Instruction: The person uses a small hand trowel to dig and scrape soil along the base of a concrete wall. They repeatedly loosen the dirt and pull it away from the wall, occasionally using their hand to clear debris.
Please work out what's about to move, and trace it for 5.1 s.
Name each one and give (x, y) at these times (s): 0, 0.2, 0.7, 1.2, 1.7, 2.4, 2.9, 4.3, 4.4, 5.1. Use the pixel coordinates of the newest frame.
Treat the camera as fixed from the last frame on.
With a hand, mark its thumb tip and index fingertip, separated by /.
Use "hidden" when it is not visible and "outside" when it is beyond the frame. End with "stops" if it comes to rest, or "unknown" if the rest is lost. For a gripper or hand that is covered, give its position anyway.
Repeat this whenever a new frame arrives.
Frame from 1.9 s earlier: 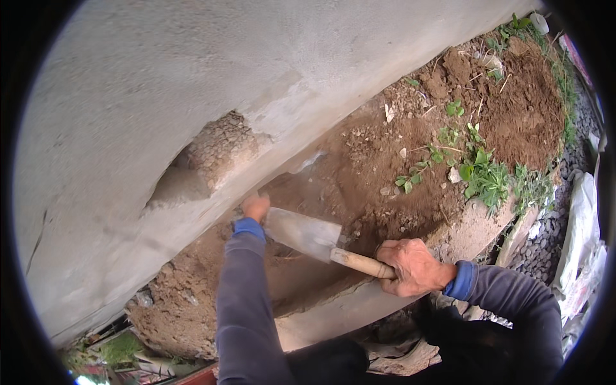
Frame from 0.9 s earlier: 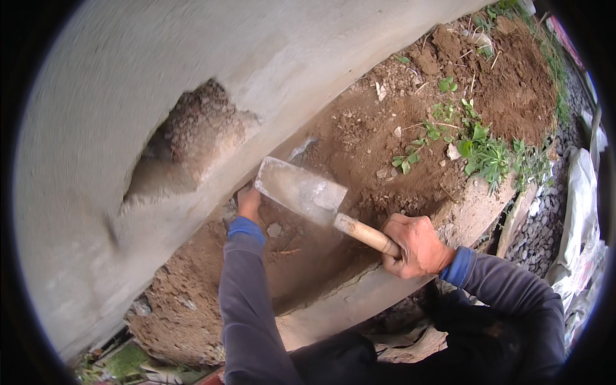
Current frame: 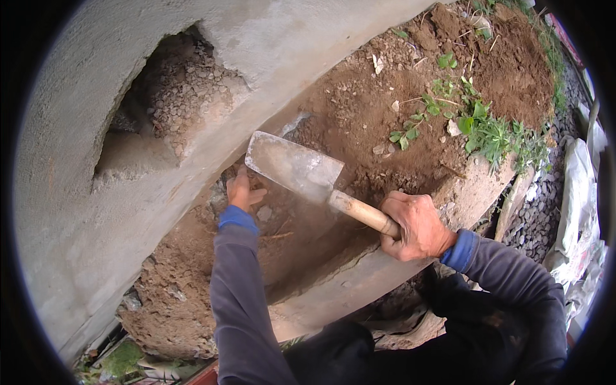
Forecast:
hand trowel with wooden handle: (322, 188) (322, 187) (318, 185) (319, 174) (332, 185) (314, 178) (323, 162) (314, 170) (313, 171) (311, 174)
orange-brown root stick: hidden hidden (244, 188) (230, 220) (224, 334) (233, 332) stops
left hand: (243, 163)/(250, 177) (242, 167)/(247, 176) (246, 184)/(252, 185) (234, 240)/(236, 245) (232, 347)/(212, 344) (264, 288)/(234, 285) (274, 285)/(245, 285) (283, 282)/(259, 285) stops
right hand: (389, 233)/(393, 220) (387, 233)/(392, 221) (383, 230)/(390, 220) (376, 218)/(382, 208) (383, 197)/(380, 185) (338, 177)/(318, 181) (345, 160)/(333, 149) (341, 167)/(332, 158) (340, 170)/(329, 159) (337, 176)/(327, 166)

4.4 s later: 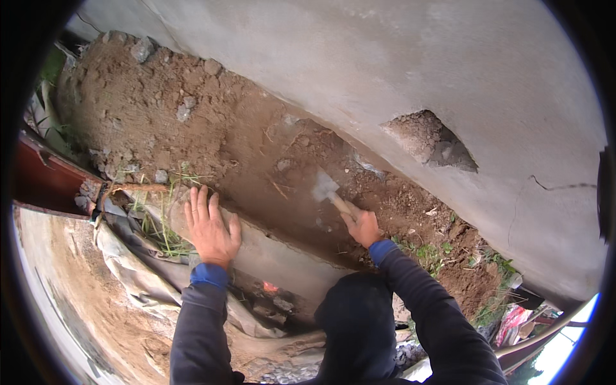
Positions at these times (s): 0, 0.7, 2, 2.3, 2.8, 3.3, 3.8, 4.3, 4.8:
hand trowel with wooden handle: (330, 193) (328, 192) (306, 169) (277, 146) (371, 188) (352, 178) (350, 179) (342, 174) (332, 172)
right hand: (343, 214)/(345, 202) (337, 215)/(340, 202) (328, 206)/(342, 204) (315, 188)/(321, 175) (388, 202)/(377, 194) (365, 190)/(353, 180) (364, 199)/(360, 183) (352, 191)/(364, 194) (342, 192)/(354, 195)

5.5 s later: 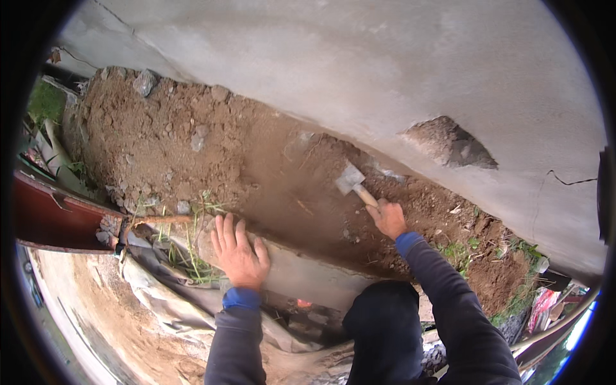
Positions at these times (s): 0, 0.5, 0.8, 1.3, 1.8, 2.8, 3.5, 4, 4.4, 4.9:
hand trowel with wooden handle: (355, 185) (281, 203) (341, 172) (320, 155) (294, 159) (317, 174) (314, 168) (340, 185) (355, 189) (351, 205)
right hand: (366, 208)/(378, 208) (339, 241)/(347, 225) (377, 194)/(363, 178) (347, 148)/(350, 159) (311, 166)/(314, 170) (340, 175)/(338, 173) (336, 161)/(333, 164) (367, 209)/(361, 186) (375, 210)/(366, 192) (362, 226)/(362, 209)

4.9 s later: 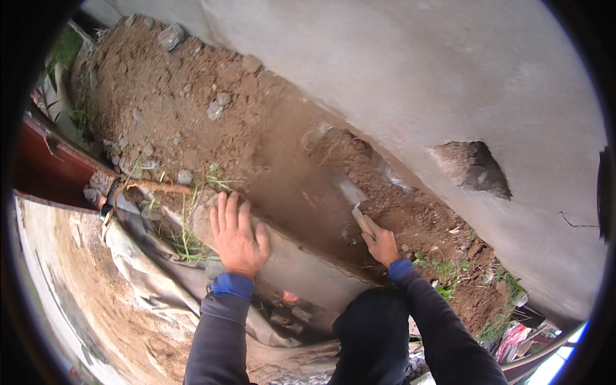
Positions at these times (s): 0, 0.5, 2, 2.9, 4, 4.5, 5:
hand trowel with wooden handle: (356, 206) (348, 185) (372, 242) stops
right hand: (361, 229)/(363, 212) (356, 205)/(352, 198) (340, 163)/(346, 153) (276, 158)/(263, 158) (336, 161)/(339, 144) (356, 122)/(370, 114) (326, 184)/(336, 161)

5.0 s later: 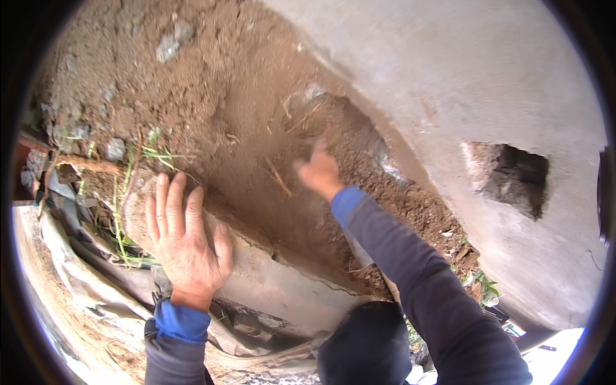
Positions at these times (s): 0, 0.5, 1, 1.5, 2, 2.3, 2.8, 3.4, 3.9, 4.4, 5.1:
hand trowel with wooden handle: (364, 256) (371, 250) (386, 254) (351, 240) (338, 225) (344, 226) (322, 187) outside (359, 195) (347, 192) (342, 186)
right hand: (301, 163)/(316, 136) (376, 275)/(389, 264) (404, 277)/(409, 260) (368, 262)/(371, 239) (350, 243)/(352, 239) (350, 240)/(354, 240) (328, 212)/(336, 215) (368, 116)/(365, 115) (364, 208)/(370, 216) (350, 209)/(355, 212) (346, 205)/(354, 209)

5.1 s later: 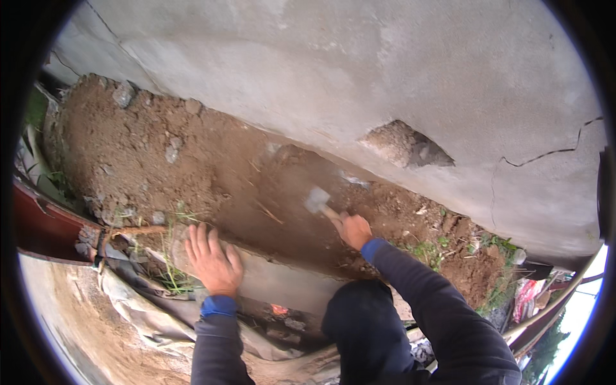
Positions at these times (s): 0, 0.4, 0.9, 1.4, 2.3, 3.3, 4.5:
hand trowel with wooden handle: (321, 205) (319, 202) (321, 204) (283, 181) (325, 193) (317, 175) (325, 200)
right hand: (334, 220)/(343, 220) (330, 214)/(339, 218) (333, 217)/(341, 219) (313, 204)/(323, 204) (343, 212)/(331, 198) (330, 216)/(328, 207) (334, 212)/(344, 218)

